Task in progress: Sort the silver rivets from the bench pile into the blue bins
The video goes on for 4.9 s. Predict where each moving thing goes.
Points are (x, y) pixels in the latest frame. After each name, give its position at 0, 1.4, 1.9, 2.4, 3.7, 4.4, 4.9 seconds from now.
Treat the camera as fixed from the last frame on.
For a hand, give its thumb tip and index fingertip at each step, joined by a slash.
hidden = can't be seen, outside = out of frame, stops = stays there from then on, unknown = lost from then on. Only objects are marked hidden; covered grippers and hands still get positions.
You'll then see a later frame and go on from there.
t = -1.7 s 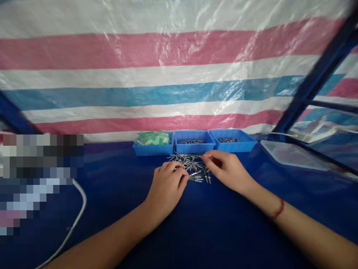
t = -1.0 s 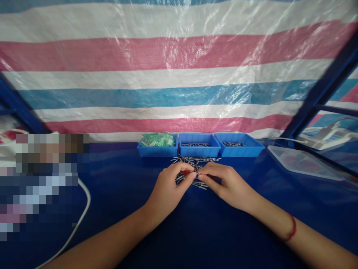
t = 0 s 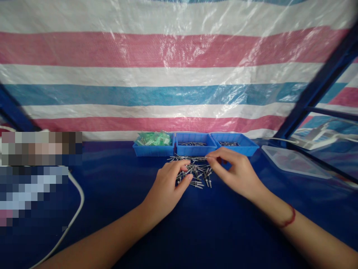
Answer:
left hand: (189, 175)/(190, 164) (194, 179)/(194, 175) (191, 176)/(193, 177) (189, 174)/(193, 174) (189, 177)/(190, 178) (190, 174)/(192, 175) (189, 173)/(191, 173)
right hand: (210, 159)/(207, 163) (196, 180)/(190, 183) (196, 180)/(193, 183) (198, 177)/(197, 179) (199, 177)/(195, 173) (195, 180)/(192, 184) (199, 176)/(194, 177)

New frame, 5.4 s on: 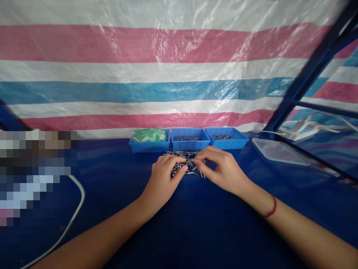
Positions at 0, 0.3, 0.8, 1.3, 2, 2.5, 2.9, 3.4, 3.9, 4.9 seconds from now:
silver rivet: (191, 160) (228, 126) hidden hidden hidden hidden hidden hidden hidden hidden
silver rivet: hidden hidden hidden (188, 167) (188, 166) (190, 162) (200, 148) (236, 130) hidden hidden
left hand: (185, 168)/(186, 164) (186, 175)/(187, 173) (183, 169)/(184, 171) (185, 168)/(186, 161) (185, 166)/(186, 167) (183, 165)/(185, 166) (184, 167)/(186, 158) (180, 168)/(183, 161) (179, 169)/(181, 163) (185, 167)/(185, 166)
right hand: (198, 160)/(196, 164) (236, 128)/(233, 132) (206, 150)/(204, 151) (190, 171)/(188, 177) (190, 171)/(188, 175) (194, 163)/(192, 164) (207, 147)/(207, 150) (239, 135)/(238, 133) (203, 153)/(200, 154) (189, 171)/(185, 174)

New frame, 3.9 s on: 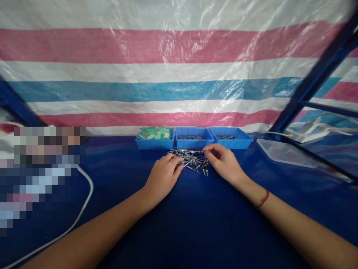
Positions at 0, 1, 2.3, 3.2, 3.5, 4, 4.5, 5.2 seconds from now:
left hand: (182, 166)/(184, 161) (188, 164)/(188, 163) (186, 162)/(188, 161) (184, 167)/(184, 168) (183, 161)/(184, 163) (187, 162)/(189, 163) (189, 164)/(193, 164) (187, 163)/(190, 161)
right hand: (206, 152)/(203, 152) (192, 168)/(187, 170) (197, 161)/(193, 160) (213, 145)/(211, 140) (198, 161)/(195, 158) (195, 159)/(195, 159) (194, 162)/(193, 162) (195, 161)/(192, 161)

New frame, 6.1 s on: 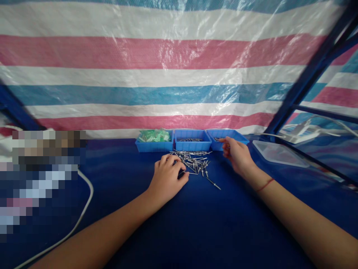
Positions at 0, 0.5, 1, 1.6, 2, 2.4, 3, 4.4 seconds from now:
silver rivet: hidden hidden hidden (191, 161) (190, 163) (224, 133) hidden hidden
left hand: (186, 173)/(185, 171) (183, 163)/(184, 165) (183, 162)/(185, 165) (187, 166)/(190, 164) (188, 164)/(190, 165) (184, 169)/(186, 166) (183, 165)/(186, 167) (188, 164)/(188, 163)
right hand: (225, 138)/(221, 141) (196, 163)/(193, 158) (194, 163)/(194, 162) (194, 162)/(194, 163) (193, 165)/(189, 165) (221, 138)/(220, 141) (208, 147)/(207, 151) (190, 168)/(189, 172)

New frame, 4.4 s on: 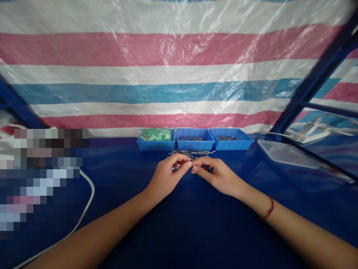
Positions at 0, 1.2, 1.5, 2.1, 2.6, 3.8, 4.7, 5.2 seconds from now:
silver rivet: (218, 185) (218, 185) (218, 185) (218, 185) (218, 185) (218, 185) (218, 185) (206, 174)
silver rivet: (192, 164) (217, 137) hidden hidden hidden hidden hidden hidden
left hand: (190, 164)/(190, 163) (192, 170)/(195, 160) (195, 176)/(196, 174) (194, 175)/(195, 175) (191, 166)/(192, 169) (188, 163)/(190, 164) (207, 191)/(214, 184) (205, 188)/(209, 188)
right hand: (193, 168)/(191, 173) (221, 139)/(218, 138) (238, 136)/(237, 131) (204, 163)/(198, 165) (197, 170)/(193, 171) (200, 162)/(197, 161) (230, 138)/(230, 134) (215, 146)/(212, 145)

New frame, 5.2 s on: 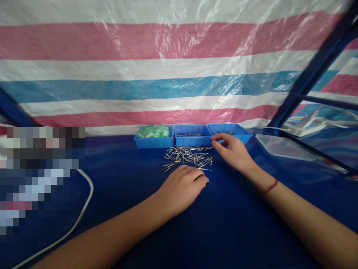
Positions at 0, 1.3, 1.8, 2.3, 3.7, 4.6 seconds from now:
silver rivet: (205, 170) (193, 155) (194, 156) (194, 158) hidden hidden
silver rivet: hidden hidden hidden hidden (199, 168) (194, 156)
left hand: (204, 184)/(208, 183) (191, 159)/(192, 155) (192, 159)/(195, 163) (191, 160)/(189, 158) (193, 169)/(197, 169) (191, 161)/(193, 158)
right hand: (214, 142)/(211, 140) (195, 158)/(194, 159) (196, 158)/(195, 158) (193, 162)/(193, 164) (207, 144)/(207, 147) (195, 158)/(195, 159)

